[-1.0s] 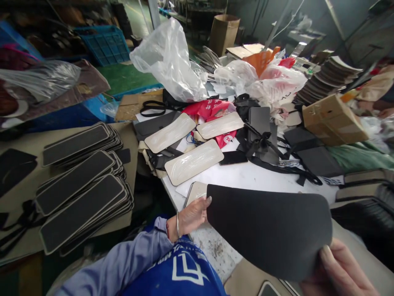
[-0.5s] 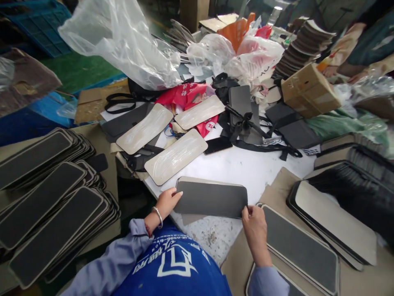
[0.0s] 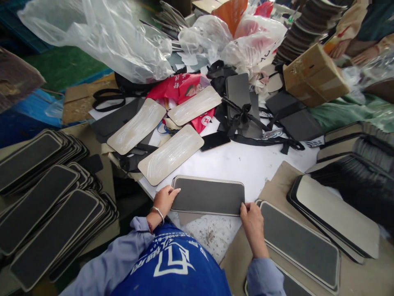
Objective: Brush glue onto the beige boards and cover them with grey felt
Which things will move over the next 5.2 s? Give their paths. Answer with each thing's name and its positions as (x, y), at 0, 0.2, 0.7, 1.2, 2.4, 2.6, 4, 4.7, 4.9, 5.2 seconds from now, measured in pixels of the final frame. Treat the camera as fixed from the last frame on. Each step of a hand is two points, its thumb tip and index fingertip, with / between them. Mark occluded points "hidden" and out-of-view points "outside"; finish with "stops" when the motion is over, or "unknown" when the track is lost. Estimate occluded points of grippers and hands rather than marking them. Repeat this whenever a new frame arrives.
left hand: (179, 189)/(174, 197) (179, 189)/(174, 197) (177, 189)/(175, 195) (179, 187)/(174, 193) (177, 189)/(174, 194) (177, 189)/(174, 194) (197, 196)/(196, 179) (197, 196)/(196, 179) (197, 196)/(196, 179) (196, 196)/(198, 182)
right hand: (243, 205)/(245, 210) (243, 205)/(245, 210) (245, 207)/(246, 210) (243, 205)/(244, 209) (241, 204)/(243, 210) (242, 204)/(243, 209) (242, 204)/(244, 210) (241, 202)/(244, 210) (241, 203)/(244, 210) (239, 195)/(248, 188)

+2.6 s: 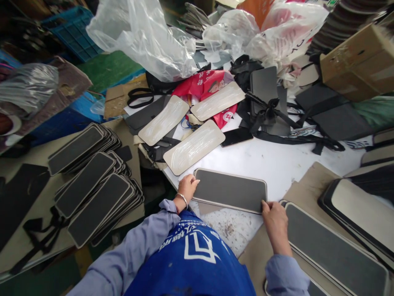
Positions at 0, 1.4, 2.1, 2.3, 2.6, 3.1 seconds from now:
dark grey felt piece: (229, 191) (236, 188) (232, 189) (234, 190) (237, 187) (233, 189)
left hand: (198, 181)/(195, 185) (217, 189)/(217, 173) (217, 190)/(216, 173) (217, 190)/(216, 173) (216, 190)/(218, 176) (215, 189)/(218, 176)
right hand: (263, 203)/(265, 208) (264, 203)/(266, 209) (264, 201)/(266, 209) (263, 201)/(266, 209) (262, 193)/(272, 186) (256, 190)/(265, 183)

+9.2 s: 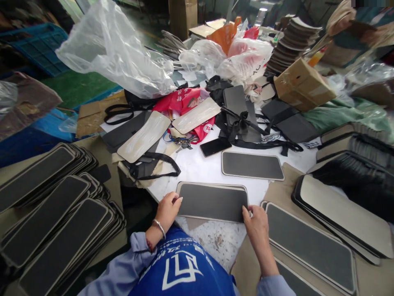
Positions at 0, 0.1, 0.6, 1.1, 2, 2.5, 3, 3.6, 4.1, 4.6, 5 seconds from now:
left hand: (180, 198)/(178, 203) (180, 199)/(177, 205) (180, 197)/(177, 203) (179, 198)/(177, 203) (179, 198)/(176, 200) (179, 198)/(176, 200) (179, 197)/(176, 200) (176, 197)/(175, 197) (215, 209)/(218, 195) (216, 210)/(217, 194) (193, 202)/(192, 186)
right hand: (245, 207)/(247, 211) (244, 205)/(247, 211) (243, 203)/(247, 211) (243, 204)/(248, 212) (242, 205)/(247, 211) (242, 205)/(247, 212) (243, 205)/(247, 211) (242, 205)/(247, 212) (242, 206)/(248, 210) (233, 195)/(241, 185) (230, 196)/(237, 186)

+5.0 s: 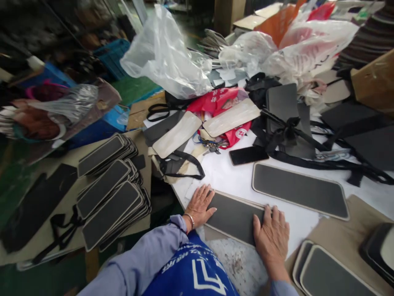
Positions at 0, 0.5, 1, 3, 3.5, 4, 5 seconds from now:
dark grey felt piece: (233, 217) (224, 228) (224, 228) (224, 228) (224, 228) (224, 228) hidden
beige board: (177, 134) (175, 136) (167, 114) (239, 215) stops
dark grey felt piece: hidden hidden hidden hidden hidden outside (241, 219)
left hand: (212, 212)/(213, 194) (159, 153)/(160, 156) (158, 120)/(157, 119) unknown

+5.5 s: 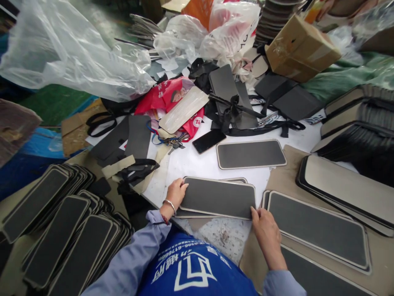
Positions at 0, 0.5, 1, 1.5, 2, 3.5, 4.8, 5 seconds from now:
left hand: (187, 185)/(184, 189) (186, 185)/(184, 188) (186, 186)/(184, 186) (185, 186)/(184, 184) (179, 187)/(182, 184) (212, 208)/(215, 190) (215, 213)/(219, 198) (215, 214)/(220, 197)
right hand: (254, 209)/(255, 217) (253, 208)/(255, 217) (253, 207)/(255, 217) (252, 207)/(254, 217) (252, 208)/(254, 216) (239, 192)/(246, 182) (224, 184)/(219, 181) (232, 177)/(224, 174)

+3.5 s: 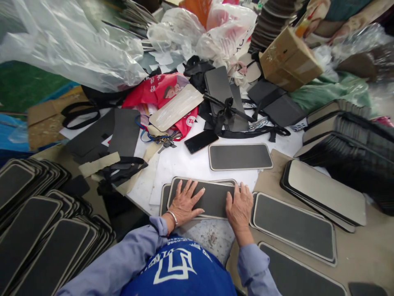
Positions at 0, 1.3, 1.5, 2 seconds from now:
left hand: (201, 210)/(205, 192) (204, 215)/(209, 199) (204, 215)/(210, 199) (171, 148)/(169, 145)
right hand: (228, 194)/(235, 184) (214, 186)/(209, 183) (223, 179)/(215, 176) (224, 186)/(224, 189)

